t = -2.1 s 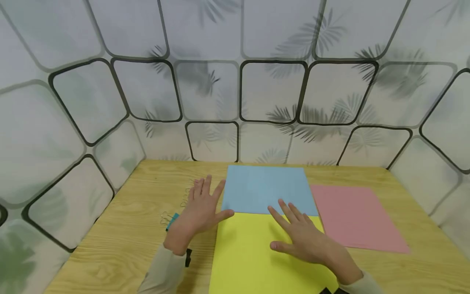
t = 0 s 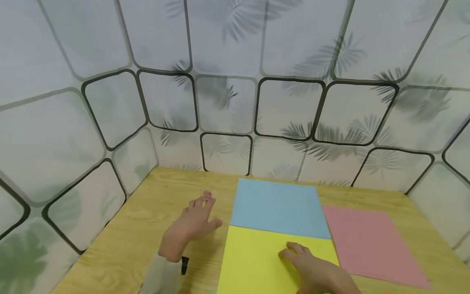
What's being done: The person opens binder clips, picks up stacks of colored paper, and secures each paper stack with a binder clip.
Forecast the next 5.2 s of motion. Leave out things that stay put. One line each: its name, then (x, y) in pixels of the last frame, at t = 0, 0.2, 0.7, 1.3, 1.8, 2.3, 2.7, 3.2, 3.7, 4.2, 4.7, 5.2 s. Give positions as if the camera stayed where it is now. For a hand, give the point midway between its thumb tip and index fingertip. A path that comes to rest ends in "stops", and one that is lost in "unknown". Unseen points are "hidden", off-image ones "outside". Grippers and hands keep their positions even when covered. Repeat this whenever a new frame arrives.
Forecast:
blue binder clip: (183, 234) (183, 234) (183, 234) (183, 234) (183, 234) (183, 239) (186, 239) (192, 239) (193, 240) (199, 243) (202, 244) (203, 243)
left hand: (218, 209) (211, 210) (204, 215) (191, 213) (189, 213) (185, 229) (184, 231) (194, 232) (195, 231) (198, 233) (203, 230) (200, 235)

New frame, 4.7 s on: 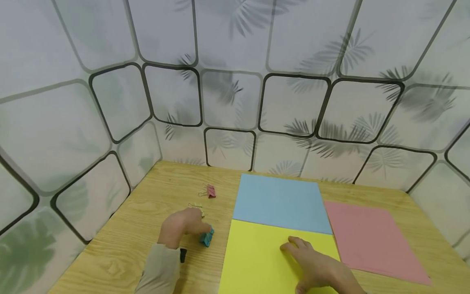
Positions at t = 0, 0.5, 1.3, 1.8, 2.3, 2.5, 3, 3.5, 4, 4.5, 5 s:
blue binder clip: (207, 237) (209, 236) (212, 238) (214, 230) (219, 231) (220, 231) (220, 231) (220, 230) (220, 228) (220, 229) (221, 216)
left hand: (207, 223) (204, 229) (208, 229) (211, 230) (216, 233) (217, 233) (219, 231) (219, 232) (219, 230) (219, 226) (219, 215)

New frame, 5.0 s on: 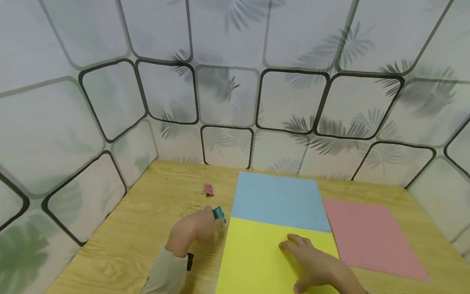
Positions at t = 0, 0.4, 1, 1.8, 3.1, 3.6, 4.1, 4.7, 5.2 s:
blue binder clip: (219, 216) (225, 206) (230, 201) (234, 201) (243, 202) (245, 203) (244, 195) (232, 182) (223, 176)
left hand: (217, 215) (223, 208) (228, 210) (232, 210) (240, 214) (242, 215) (243, 204) (233, 187) (225, 186)
right hand: (286, 269) (286, 268) (286, 267) (285, 266) (285, 265) (285, 265) (285, 265) (291, 256) (295, 251)

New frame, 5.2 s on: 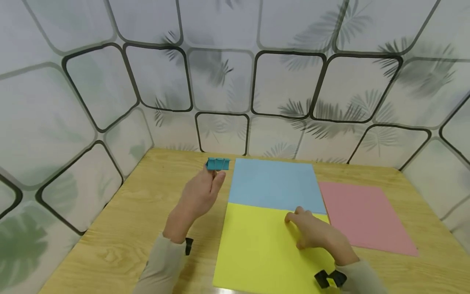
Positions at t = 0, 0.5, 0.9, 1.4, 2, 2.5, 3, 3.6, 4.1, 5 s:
yellow paper stack: (276, 247) (276, 247) (276, 247) (276, 247) (275, 246) (276, 246) (276, 246) (275, 246) (279, 246) (283, 237)
left hand: (221, 175) (220, 175) (216, 174) (214, 175) stops
right hand: (290, 235) (292, 235) (306, 230) (314, 231) (313, 228) (312, 228) (313, 231) (321, 228) (327, 228) (324, 193)

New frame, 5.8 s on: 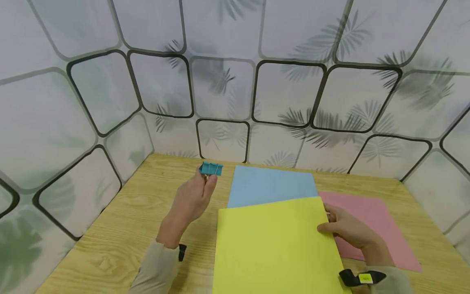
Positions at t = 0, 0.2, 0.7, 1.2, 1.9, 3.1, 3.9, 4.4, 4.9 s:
blue binder clip: (211, 169) (211, 169) (210, 168) (210, 168) (211, 169) (217, 173) (216, 176) (219, 183) (221, 188)
yellow paper stack: (275, 246) (276, 243) (278, 242) (280, 226) (289, 202) (297, 196) (297, 198) (296, 201) (296, 203)
left hand: (212, 178) (212, 178) (211, 178) (211, 178) (211, 180) (218, 182) (211, 182) (211, 188) (210, 192)
right hand: (313, 215) (312, 211) (313, 209) (318, 203) (331, 193) (340, 191) stops

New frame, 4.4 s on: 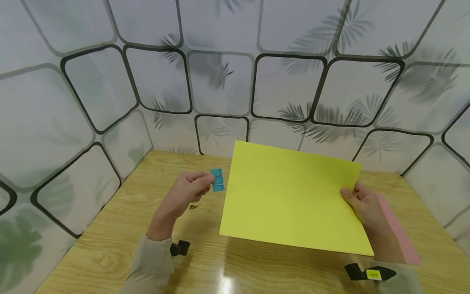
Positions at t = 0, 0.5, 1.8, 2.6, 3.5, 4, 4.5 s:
blue binder clip: (217, 180) (220, 185) (223, 194) (225, 194) stops
left hand: (210, 185) (209, 189) (211, 195) (212, 195) (214, 192) stops

